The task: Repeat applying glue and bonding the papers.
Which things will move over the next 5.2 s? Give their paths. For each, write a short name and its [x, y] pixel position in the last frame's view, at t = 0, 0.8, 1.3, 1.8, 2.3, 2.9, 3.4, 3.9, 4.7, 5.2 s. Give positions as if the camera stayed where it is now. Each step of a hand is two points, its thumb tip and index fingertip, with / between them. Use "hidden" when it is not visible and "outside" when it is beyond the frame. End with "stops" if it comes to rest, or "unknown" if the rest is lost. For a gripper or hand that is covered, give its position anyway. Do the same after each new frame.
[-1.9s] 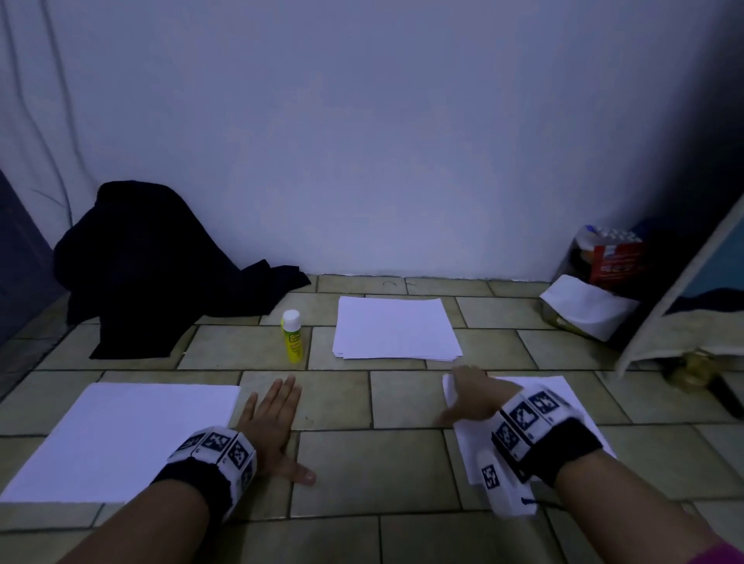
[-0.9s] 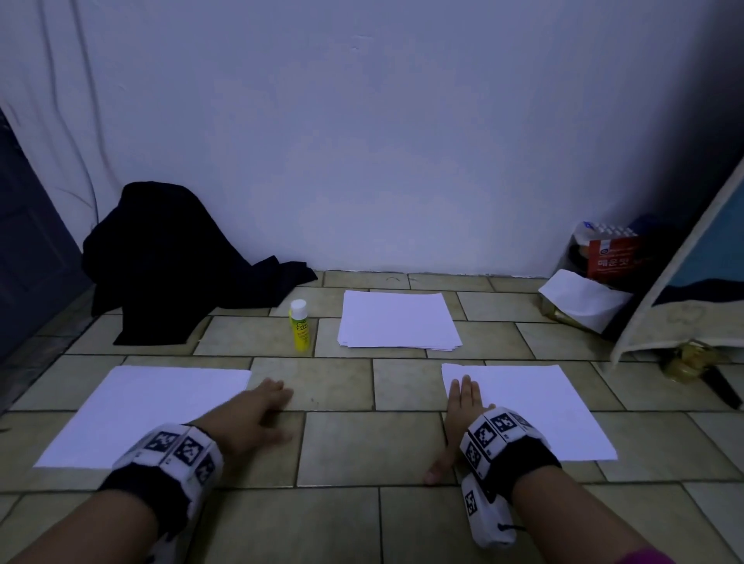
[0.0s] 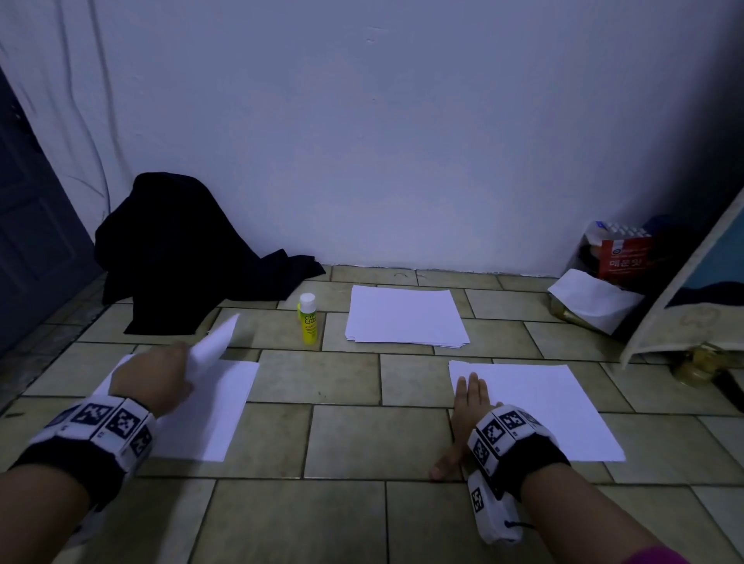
yellow glue stick: [308, 319] [308, 319] [308, 319] [308, 318] [355, 311] [377, 328] [406, 369] [418, 345] [364, 335] [407, 394]
white paper sheet: [186, 359] [329, 405] [332, 405] [332, 402] [339, 403] [344, 406] [342, 410] [340, 424] [359, 426] [356, 427]
left hand: [189, 378]/[183, 356] [372, 417]/[351, 400] [321, 428]/[359, 389] [324, 429]/[346, 382] [341, 428]/[350, 378] [360, 442]/[355, 386] [347, 429]/[353, 382] [342, 438]/[344, 386] [351, 440]/[349, 391] [346, 435]/[361, 389]
right hand: [429, 467]/[466, 376] [427, 448]/[465, 373] [400, 343]/[423, 354] [310, 323]/[320, 307] [344, 301]/[345, 303] [372, 341]/[375, 318] [404, 386]/[398, 362] [417, 344]/[419, 329] [366, 340]/[368, 327] [404, 400]/[398, 384]

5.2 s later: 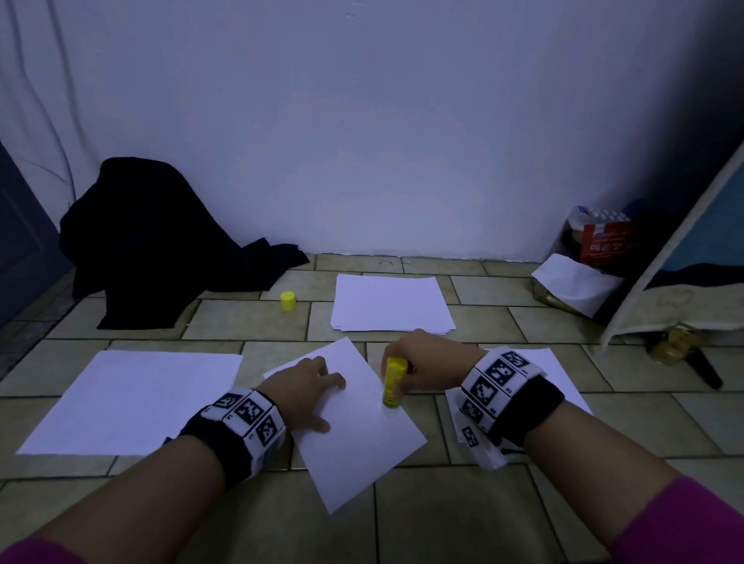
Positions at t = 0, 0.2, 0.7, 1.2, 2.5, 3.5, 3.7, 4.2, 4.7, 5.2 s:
yellow glue stick: [394, 381] [411, 401] [393, 336] [364, 325] [363, 322] [408, 383] [419, 380] [373, 313] [298, 306] [291, 309]
white paper sheet: [343, 416] [345, 417] [334, 408] [325, 406] [340, 413] [344, 411] [344, 412] [347, 390] [337, 393] [334, 393]
left hand: [333, 424]/[348, 378] [323, 413]/[347, 378] [336, 426]/[360, 387] [339, 415]/[347, 373] [325, 404]/[323, 373] [321, 407]/[328, 363] [308, 393]/[324, 368] [303, 407]/[307, 362] [304, 411]/[298, 363] [303, 414]/[295, 363]
right hand: [391, 388]/[385, 372] [409, 408]/[397, 390] [391, 338]/[394, 327] [364, 328]/[368, 316] [360, 321]/[365, 309] [403, 396]/[404, 376] [417, 389]/[424, 371] [374, 306]/[367, 311] [300, 316]/[300, 301] [296, 315]/[304, 291]

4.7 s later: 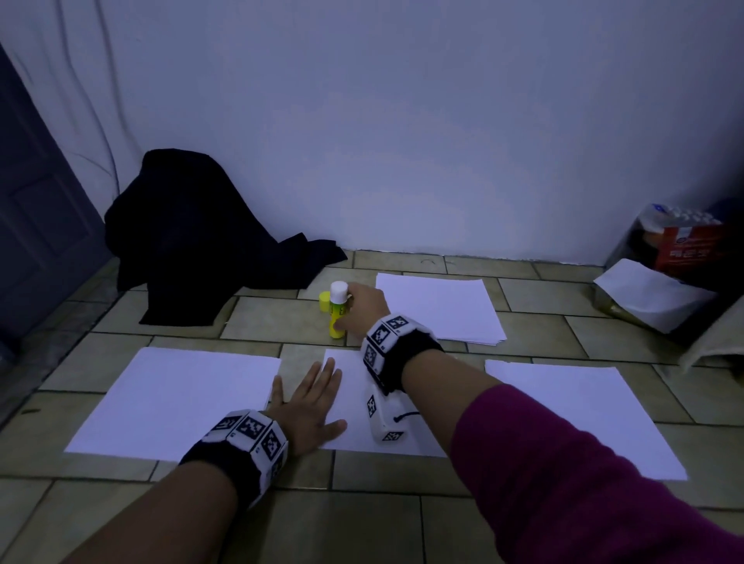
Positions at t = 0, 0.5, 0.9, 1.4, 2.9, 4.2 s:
white paper sheet: [378, 405] [374, 405] [393, 401] [395, 401] [352, 407] [344, 423]
white paper sheet: [587, 416] [587, 416] [587, 416] [588, 421] [432, 407] [425, 411]
left hand: [343, 423]/[336, 370] [342, 425]/[333, 369] [343, 425]/[332, 370] [346, 427]/[336, 368] [371, 442]/[348, 374] [370, 438]/[347, 373]
right hand: [340, 320]/[340, 304] [335, 319]/[344, 293] [468, 379]/[487, 365] [521, 450]/[536, 381] [383, 390]/[391, 365] [359, 407]/[370, 372]

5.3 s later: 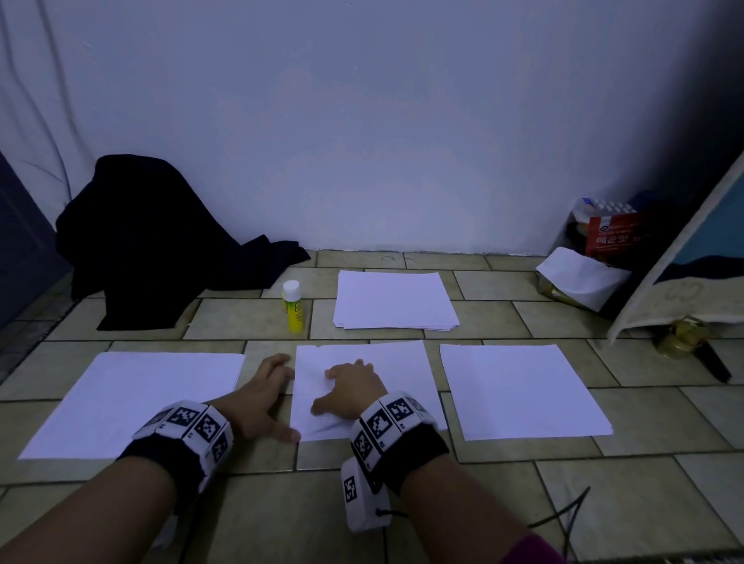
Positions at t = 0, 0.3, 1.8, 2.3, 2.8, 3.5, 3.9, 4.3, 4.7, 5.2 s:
white paper sheet: [367, 390] [366, 391] [366, 393] [364, 394] [355, 406] [352, 416] [353, 416] [353, 416] [359, 419] [355, 397]
left hand: [303, 435]/[301, 369] [295, 447]/[294, 370] [314, 436]/[310, 354] [310, 438]/[312, 355] [325, 396]/[300, 365] [322, 422]/[307, 348] [323, 424]/[306, 347] [319, 429]/[306, 349] [304, 389]/[313, 368] [306, 437]/[296, 356]
right hand: [312, 407]/[329, 376] [328, 400]/[330, 375] [329, 431]/[342, 353] [364, 428]/[394, 345] [370, 420]/[396, 354] [329, 411]/[321, 361] [327, 410]/[322, 349] [372, 404]/[383, 354] [355, 383]/[357, 374] [315, 411]/[302, 357]

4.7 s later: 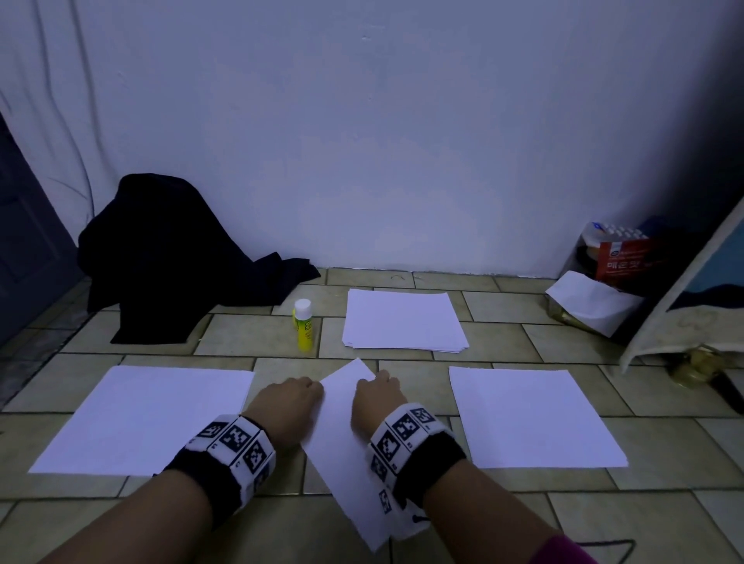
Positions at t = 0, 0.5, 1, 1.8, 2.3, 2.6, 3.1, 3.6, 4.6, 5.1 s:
white paper sheet: [366, 442] [363, 419] [360, 419] [361, 446] [367, 441] [371, 442] [368, 416] [369, 416] [373, 412] [394, 371]
left hand: [312, 410]/[322, 388] [313, 459]/[305, 375] [310, 463]/[304, 373] [328, 426]/[327, 385] [329, 437]/[320, 375] [333, 422]/[308, 395] [322, 458]/[316, 375] [315, 468]/[309, 374] [316, 476]/[300, 373] [322, 440]/[301, 372]
right hand: [364, 404]/[365, 395] [322, 432]/[311, 376] [388, 424]/[404, 363] [338, 430]/[351, 388] [362, 412]/[376, 362] [373, 413]/[378, 377] [335, 442]/[330, 381] [428, 453]/[416, 363] [417, 437]/[405, 403] [443, 393]/[429, 356]

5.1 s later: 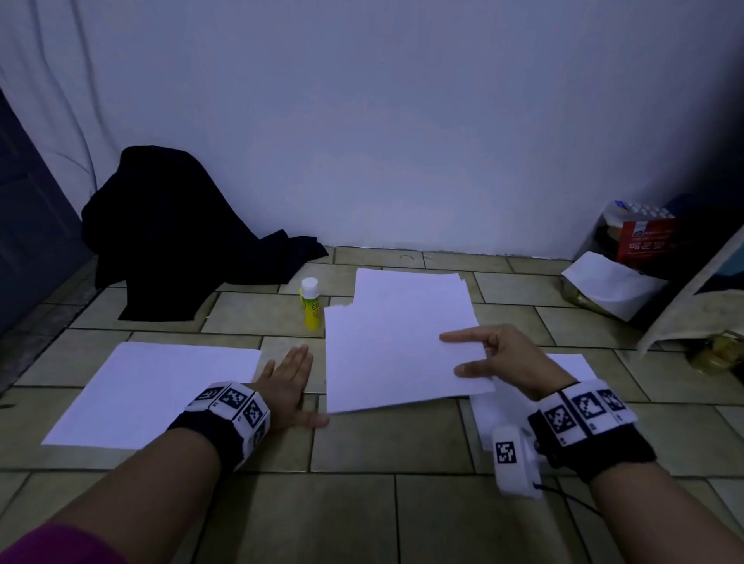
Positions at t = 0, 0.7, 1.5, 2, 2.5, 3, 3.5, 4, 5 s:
white paper sheet: [403, 352] [411, 295] [411, 299] stops
white paper sheet: [153, 393] [153, 393] [153, 393] [153, 393] [153, 393] [153, 393] [156, 394] [148, 363] [348, 406]
left hand: [329, 419]/[308, 352] [331, 423]/[310, 352] [339, 425]/[309, 352] [329, 422]/[308, 351] [328, 417]/[307, 361] [265, 417]/[234, 332] [218, 416]/[208, 383] [178, 374]/[184, 342] [344, 429]/[369, 383]
right hand: [453, 376]/[439, 338] [449, 307]/[443, 287] [452, 316]/[450, 295] [460, 357]/[476, 330] [440, 457]/[480, 366] [438, 462]/[481, 367] [441, 462]/[481, 366] [441, 461]/[481, 367] [433, 366]/[467, 364]

